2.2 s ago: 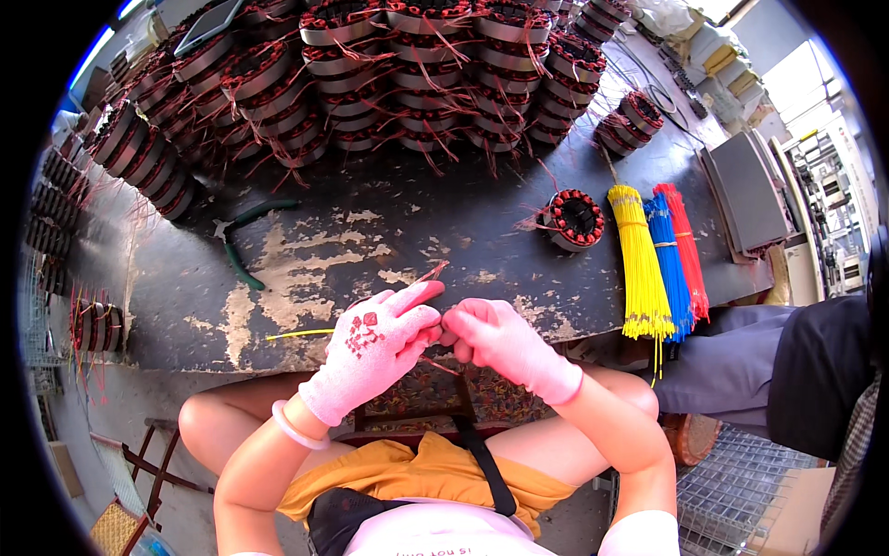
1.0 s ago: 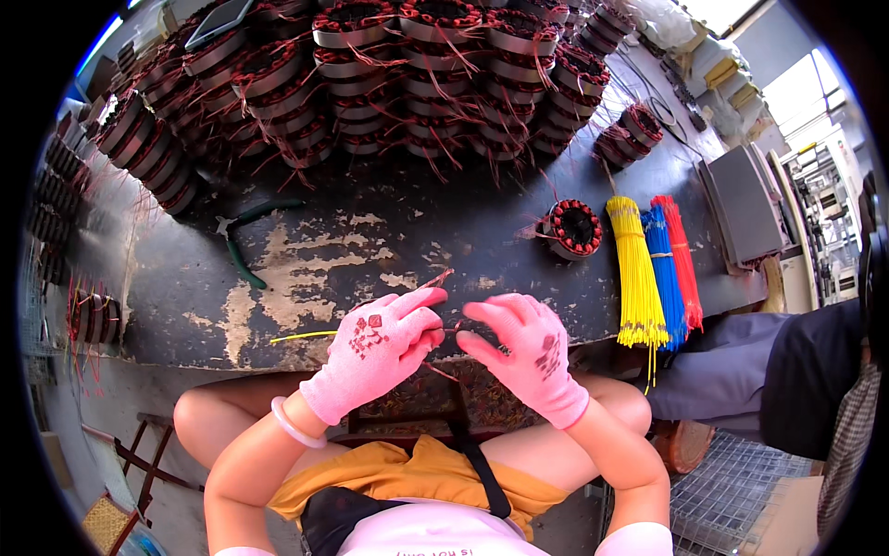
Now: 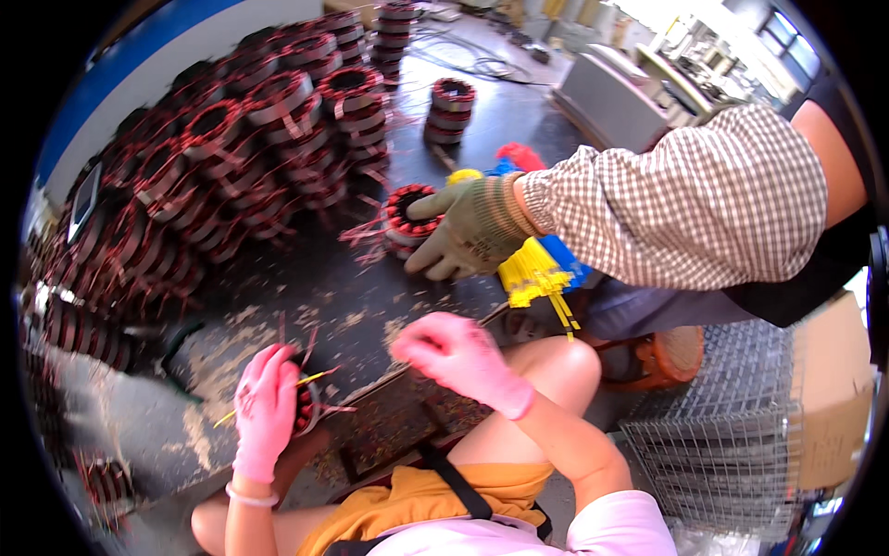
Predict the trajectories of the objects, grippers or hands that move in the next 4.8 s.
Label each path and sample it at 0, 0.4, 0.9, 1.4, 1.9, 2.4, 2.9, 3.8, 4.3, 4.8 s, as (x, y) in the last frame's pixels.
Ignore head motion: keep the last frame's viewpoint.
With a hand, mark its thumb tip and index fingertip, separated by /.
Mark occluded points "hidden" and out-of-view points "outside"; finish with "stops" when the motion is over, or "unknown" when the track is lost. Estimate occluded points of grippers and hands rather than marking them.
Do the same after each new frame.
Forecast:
blue lead wire: hidden hidden (577, 292) (257, 402) (269, 396) stops
left hand: (286, 373)/(285, 355) (280, 372)/(281, 355) (300, 383)/(278, 343) (281, 384)/(275, 357) (311, 379)/(307, 365) (327, 382)/(320, 373) stops
right hand: (404, 340)/(418, 345) (567, 271)/(581, 287) (594, 328)/(599, 350) (314, 360)/(327, 357) (342, 373)/(335, 363) (335, 358)/(332, 353) (352, 374)/(330, 351) (335, 362)/(342, 364) (350, 377)/(351, 373) (355, 373)/(339, 355)

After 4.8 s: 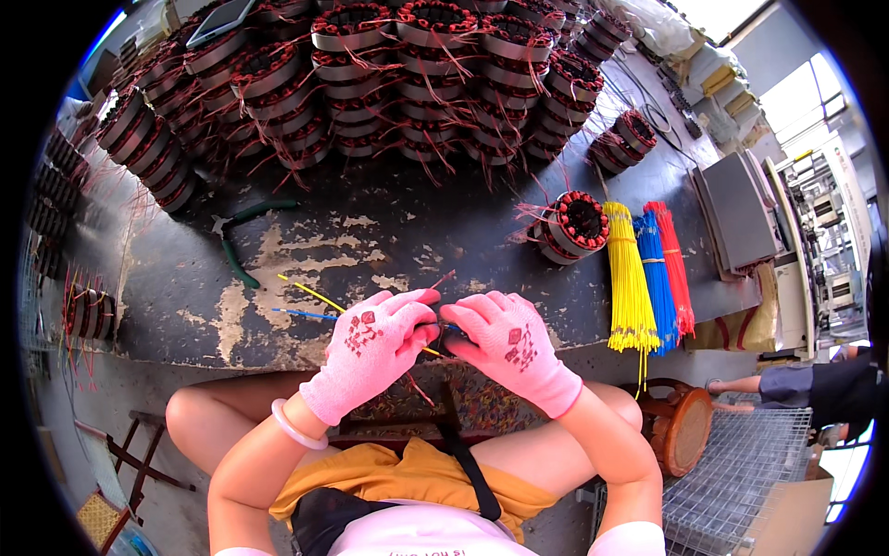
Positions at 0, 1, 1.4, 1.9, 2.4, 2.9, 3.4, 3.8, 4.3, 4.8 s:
red-wound stator ring: hidden hidden hidden hidden hidden hidden hidden hidden (400, 323) (378, 333)
left hand: (423, 330)/(427, 322) (427, 333)/(431, 323) (427, 333)/(430, 321) (425, 335)/(430, 325) (426, 333)/(428, 324) (426, 337)/(428, 327) (425, 334)/(427, 326) (423, 336)/(426, 326) (415, 323)/(417, 315) (396, 331)/(403, 311)
right hand: (452, 338)/(449, 313) (446, 326)/(446, 323) (456, 339)/(454, 301) (448, 327)/(443, 340) (452, 340)/(468, 328) (451, 336)/(457, 308) (450, 340)/(454, 322) (448, 330)/(455, 329) (500, 365)/(510, 358) outside

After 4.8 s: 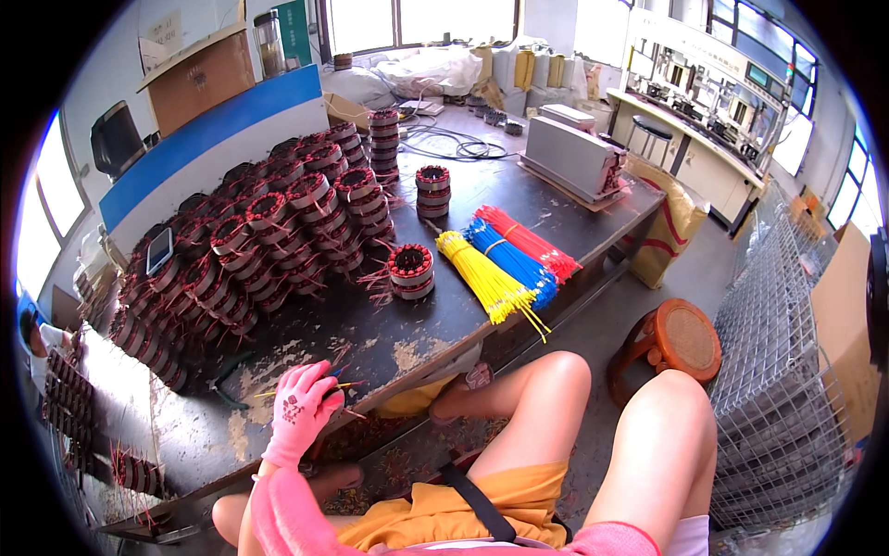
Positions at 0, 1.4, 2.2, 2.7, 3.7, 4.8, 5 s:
red lead wire: hidden (531, 251) (275, 381) (282, 406) (307, 403) stops
left hand: (336, 399)/(331, 383) (331, 405)/(333, 398) (304, 373)/(306, 349) (310, 386)/(313, 365) (322, 385)/(318, 361) (355, 390)/(349, 382) (361, 393)/(355, 384)
right hand: (352, 492)/(348, 474) (573, 269)/(576, 283) (372, 353)/(375, 358) (350, 389)/(357, 391) (338, 379)/(337, 380) (358, 372)/(356, 371) (362, 373)/(365, 374)

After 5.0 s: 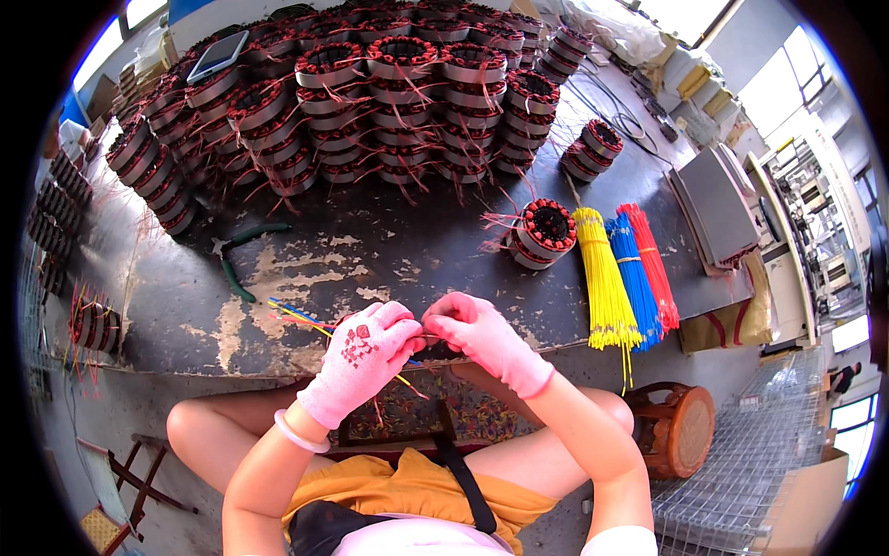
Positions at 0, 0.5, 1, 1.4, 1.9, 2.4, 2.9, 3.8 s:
right hand: (430, 325)/(429, 321) (430, 342)/(427, 346) (428, 339)/(436, 335) (437, 343)/(435, 337) (437, 336)/(445, 345) (452, 347)/(442, 358) (445, 362)/(463, 344) (444, 357)/(444, 346)

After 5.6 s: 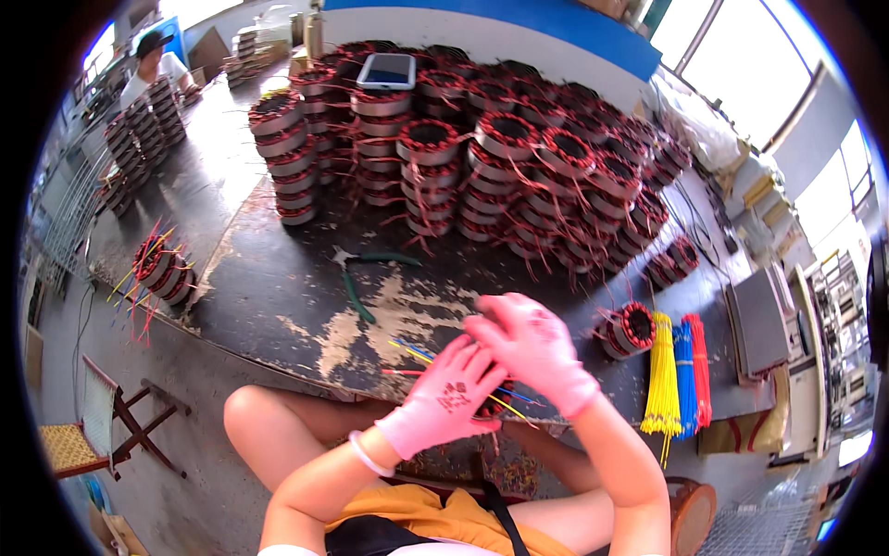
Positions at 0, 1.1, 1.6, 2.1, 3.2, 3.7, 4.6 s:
red-wound stator ring: (486, 392) (457, 340) (456, 338) (452, 339) (451, 344) (453, 344) (445, 341)
yellow lead wire: (464, 379) (444, 333) (443, 333) (447, 339) (439, 347) stops
blue lead wire: (469, 375) (452, 334) (452, 333) (447, 332) (441, 338) stops
red lead wire: (451, 375) (445, 327) (448, 326) (442, 329) (434, 339) stops
green-handled wire cutters: (358, 271) (563, 390) (536, 385) (549, 387) (540, 392) (532, 378) (519, 380)
left hand: (493, 424)/(504, 361) (461, 377)/(480, 315) (455, 375)/(477, 315) (453, 376)/(468, 309) (446, 378)/(454, 306) (448, 381)/(457, 309) (459, 370)/(433, 305)
right hand: (463, 326)/(481, 307) (556, 399)/(533, 401) (527, 386)/(509, 402) (541, 381)/(521, 401) (538, 390)/(515, 408) (525, 372)/(513, 393) (517, 369)/(497, 395)

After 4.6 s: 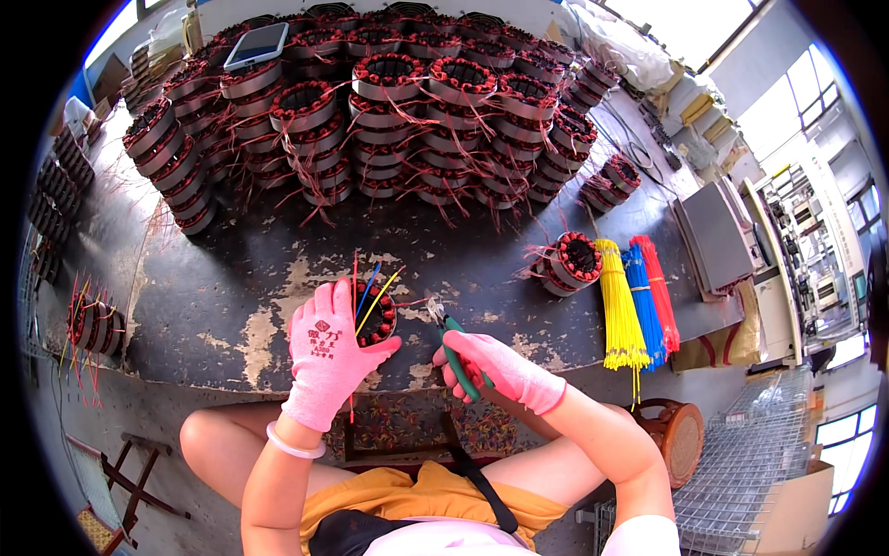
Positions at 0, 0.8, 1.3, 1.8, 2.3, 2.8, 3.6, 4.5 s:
red-wound stator ring: (364, 316) (224, 341) (202, 349) hidden (49, 318) (56, 306) (56, 306) hidden
yellow lead wire: (361, 327) (228, 342) (206, 352) (55, 316) (70, 310) hidden hidden hidden
blue lead wire: (358, 309) (228, 327) (206, 337) (53, 305) (67, 300) hidden hidden hidden
red lead wire: (353, 320) (223, 325) (198, 336) (51, 318) (65, 310) hidden hidden hidden
green-handled wire cutters: (453, 342) (291, 258) (267, 248) stops
red-wound stator ring: (578, 259) (578, 259) (578, 259) (578, 259) (578, 259) (578, 259) (437, 319) (420, 339)
left hand: (388, 342)/(343, 279) (248, 370)/(222, 301) (237, 371)/(192, 310) (74, 316)/(49, 289) (84, 300)/(66, 281) (61, 299)/(44, 280) (447, 370)/(456, 323) (415, 367)/(427, 338)
right hand: (448, 329)/(436, 361) (290, 281)/(322, 244) (396, 359)/(382, 308) (403, 334)/(395, 296) (406, 338)/(399, 300) (446, 326)/(440, 294) (418, 359)/(419, 344) (632, 393)/(627, 402)

